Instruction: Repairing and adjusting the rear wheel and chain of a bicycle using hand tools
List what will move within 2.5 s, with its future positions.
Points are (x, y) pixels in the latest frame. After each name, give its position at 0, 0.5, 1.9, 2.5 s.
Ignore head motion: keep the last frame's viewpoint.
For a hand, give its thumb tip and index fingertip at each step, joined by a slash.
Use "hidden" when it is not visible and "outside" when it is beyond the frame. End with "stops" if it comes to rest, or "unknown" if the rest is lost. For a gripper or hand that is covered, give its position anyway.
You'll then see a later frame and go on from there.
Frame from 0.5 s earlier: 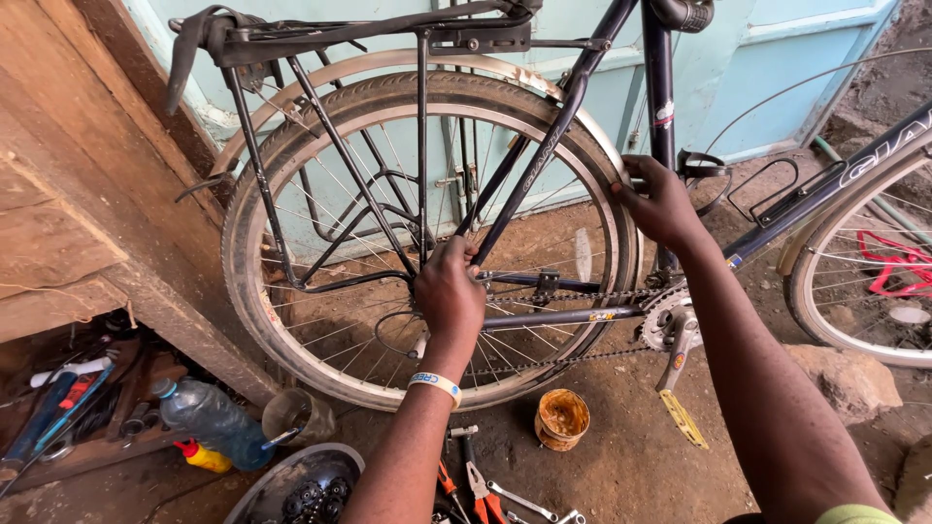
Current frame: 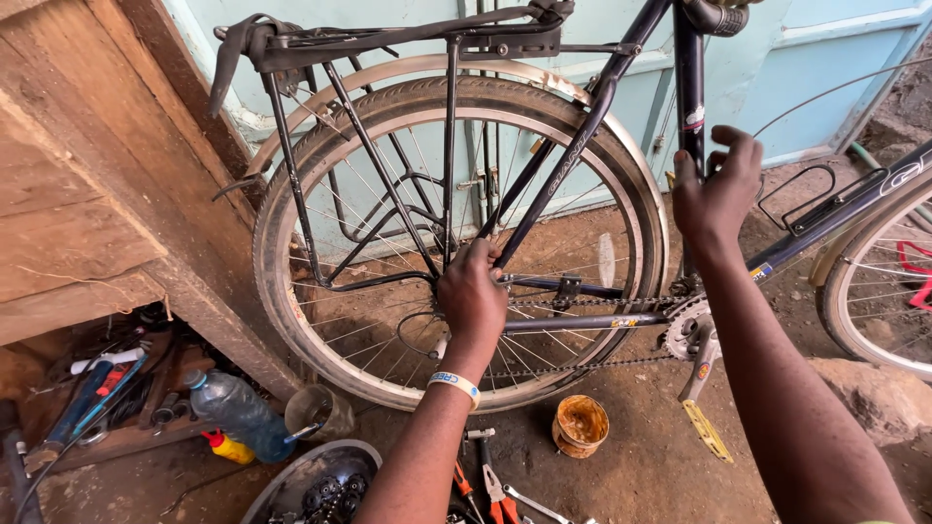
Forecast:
right hand: (680, 159)/(710, 134) (653, 175)/(706, 131) stops

